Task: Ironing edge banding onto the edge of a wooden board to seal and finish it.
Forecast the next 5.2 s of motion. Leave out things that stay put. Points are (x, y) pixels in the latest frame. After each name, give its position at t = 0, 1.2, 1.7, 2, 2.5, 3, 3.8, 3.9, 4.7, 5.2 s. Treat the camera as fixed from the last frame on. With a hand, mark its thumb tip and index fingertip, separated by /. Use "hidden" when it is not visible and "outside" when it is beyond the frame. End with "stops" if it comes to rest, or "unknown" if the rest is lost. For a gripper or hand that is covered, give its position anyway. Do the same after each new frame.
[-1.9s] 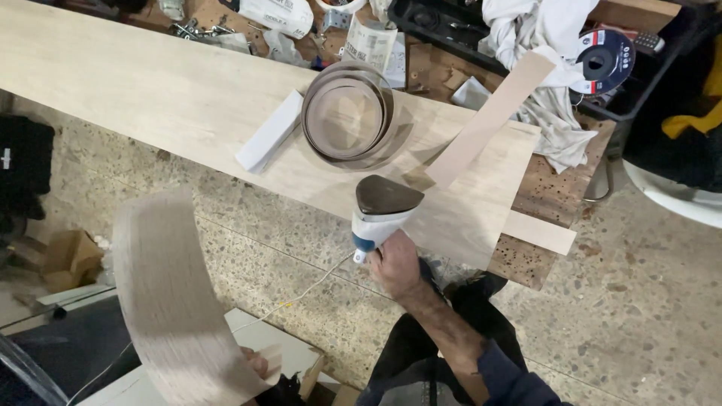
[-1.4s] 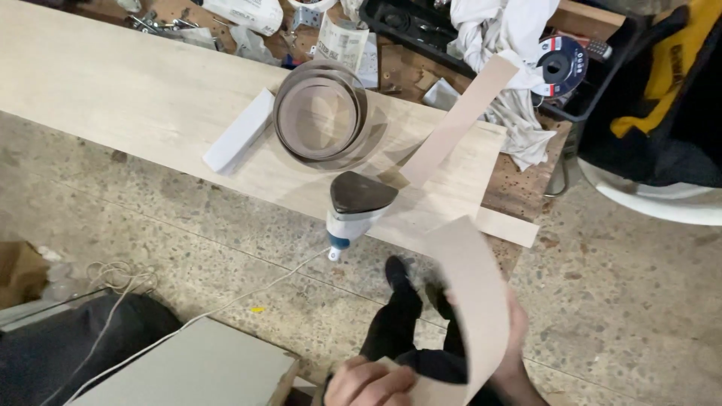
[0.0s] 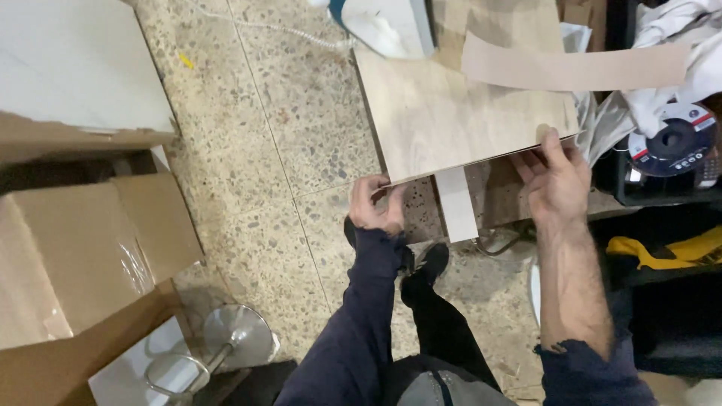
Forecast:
cut strip of edge banding: (474, 162) (480, 155) (488, 156) (481, 159) (477, 163) stops
left hand: (400, 185)/(385, 181) (398, 176)/(380, 177) (412, 187)/(423, 172) (413, 190)/(418, 179) (415, 190)/(419, 178) (415, 190)/(411, 178) (414, 181)/(426, 172) (410, 182)/(425, 172) (415, 181)/(427, 170) (414, 182)/(386, 175)
right hand: (551, 134)/(548, 126) (568, 137)/(579, 130) (586, 133)/(584, 124) (541, 144)/(538, 139) (518, 153)/(523, 148) (522, 151)/(525, 146) (524, 148)/(521, 144) (524, 148)/(522, 144) (516, 150)/(527, 148) (535, 150)/(561, 142)

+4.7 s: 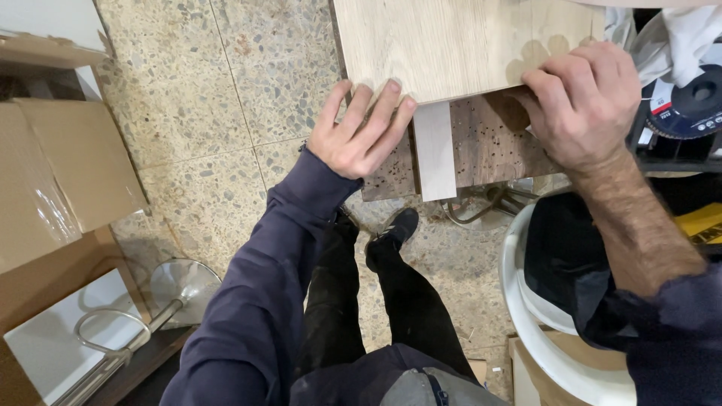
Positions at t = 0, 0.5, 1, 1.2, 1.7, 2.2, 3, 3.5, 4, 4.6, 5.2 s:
cut strip of edge banding: (468, 96) (468, 94) (480, 91) (482, 90) (484, 90) (480, 90) (480, 90) (477, 93) stops
left hand: (394, 110)/(411, 93) (392, 113)/(358, 98) (380, 110)/(357, 113) (379, 109)/(355, 116) (381, 109)/(355, 119) (383, 111)/(372, 107) (383, 110)/(367, 108) (392, 123)/(393, 102) (386, 121)/(379, 112) (387, 121)/(376, 113) (404, 110)/(400, 109)
right hand: (524, 82)/(539, 78) (544, 87)/(578, 77) (586, 79)/(614, 68) (585, 66)/(618, 58) (597, 74)/(624, 62) (597, 67)/(615, 61) (608, 70)/(617, 75) (588, 72)/(590, 73) (569, 89)/(580, 90) (582, 75)/(593, 89) (552, 96)/(582, 87)

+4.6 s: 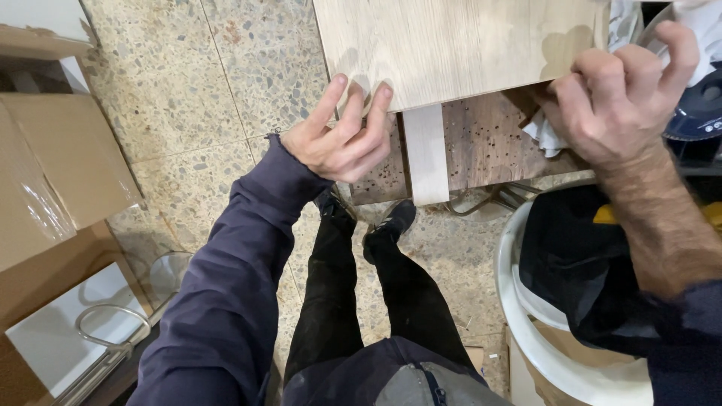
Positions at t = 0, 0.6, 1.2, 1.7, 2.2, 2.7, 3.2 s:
white and blue clothes iron: hidden hidden hidden hidden outside outside (439, 246)
cut strip of edge banding: (465, 97) (469, 95) (474, 94) (479, 91) (495, 87) (481, 101) (472, 101)
left hand: (374, 124)/(363, 115) (392, 111)/(388, 111) (390, 99)/(392, 65) (445, 89)/(401, 44) (441, 95)/(403, 54) (449, 114)/(409, 64) (431, 102)/(397, 59)
right hand: (581, 72)/(593, 86) (549, 94)/(580, 85) (551, 102)/(555, 99) (539, 102)/(548, 91) (298, 28)/outside outside (525, 358)/(486, 268)

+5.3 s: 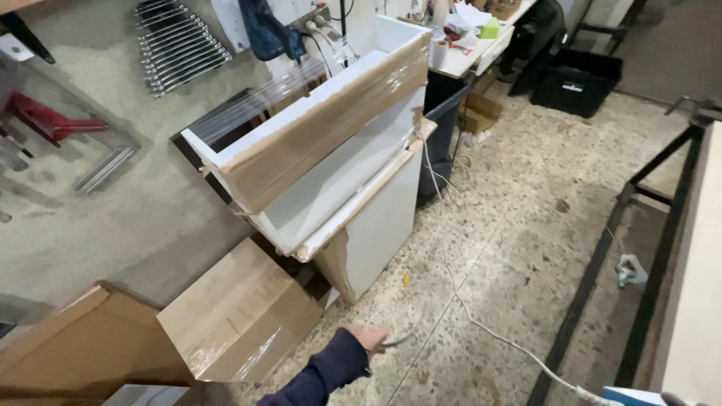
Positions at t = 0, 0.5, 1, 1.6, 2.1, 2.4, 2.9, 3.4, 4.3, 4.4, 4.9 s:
white and blue clothes iron: hidden hidden (559, 46) (545, 61) (630, 63) (610, 65) (587, 53) (503, 40) (456, 43) (456, 43) hidden
cut strip of edge banding: (394, 341) (403, 224) (428, 166) (451, 105) (549, 67) (568, 46) (567, 12) (506, 20) (480, 37) (483, 39) (563, 106)
left hand: (384, 350)/(380, 342) (401, 245)/(392, 243) (418, 177)/(415, 173) (471, 123)/(469, 122) (563, 90)/(564, 87) (588, 73)/(586, 64) (594, 27)/(583, 25) (539, 18)/(528, 21) (505, 36)/(501, 41) (507, 37)/(503, 41) (567, 89)/(559, 96)

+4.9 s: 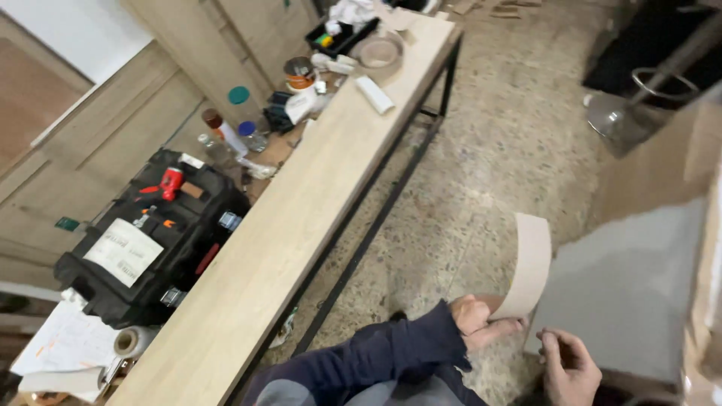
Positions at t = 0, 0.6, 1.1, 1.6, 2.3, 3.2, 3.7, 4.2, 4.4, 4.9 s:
cut strip of edge banding: (530, 268) (322, 195) (350, 79) (323, 133) (287, 210) (299, 148) (242, 248) (219, 204) (250, 164) (295, 144)
coiled roll of edge banding: (379, 53) (379, 53) (379, 53) (357, 41) (290, 96) stops
white rectangular block: (373, 94) (373, 94) (373, 94) (373, 94) (373, 94) (278, 114) (164, 205) (179, 208) stops
left hand: (517, 328)/(523, 320) (354, 212)/(357, 213) (380, 85)/(378, 87) (356, 122)/(354, 127) (323, 198)/(319, 202) (332, 134)/(326, 143) (277, 240)/(266, 241) (252, 210)/(249, 213) (277, 180)/(271, 180) (308, 166)/(302, 165)
right hand: (547, 340)/(546, 337) (402, 183)/(403, 173) (412, 65)/(400, 43) (368, 65)/(361, 59) (314, 112)/(307, 93) (293, 105)/(271, 94) (181, 192)/(144, 185) (315, 205)/(304, 200) (306, 186)/(295, 182) (308, 155)/(300, 159)

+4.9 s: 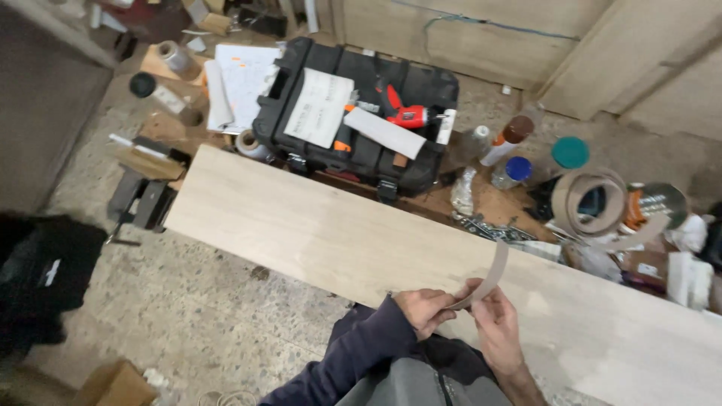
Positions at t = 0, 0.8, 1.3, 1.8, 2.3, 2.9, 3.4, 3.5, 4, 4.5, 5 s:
cut strip of edge banding: (489, 282) (314, 280) (234, 282) (136, 214) (121, 196) (116, 165) (71, 155) (75, 167) (136, 219) (83, 194) (60, 161)
black metal vise: (142, 200) (142, 200) (142, 200) (126, 194) (124, 183) (122, 157) (92, 142) (132, 157) (104, 152) (76, 151) (68, 142)
left hand: (453, 317)/(454, 304) (300, 310)/(300, 298) (190, 297)/(182, 277) (131, 233)/(113, 228) (146, 222)/(148, 221) (131, 200)/(137, 195) (114, 185)/(121, 183) (114, 182)/(117, 180) (89, 167)/(83, 158) (90, 191)/(100, 192) (55, 123)/(70, 135)
right hand: (476, 302)/(470, 283) (311, 275)/(310, 254) (222, 231)/(228, 236) (132, 216)/(138, 204) (127, 197)/(130, 179) (114, 175)/(135, 157) (68, 165)/(85, 146) (70, 175)/(84, 165) (124, 222)/(138, 226) (54, 218)/(86, 194) (89, 206)/(124, 208)

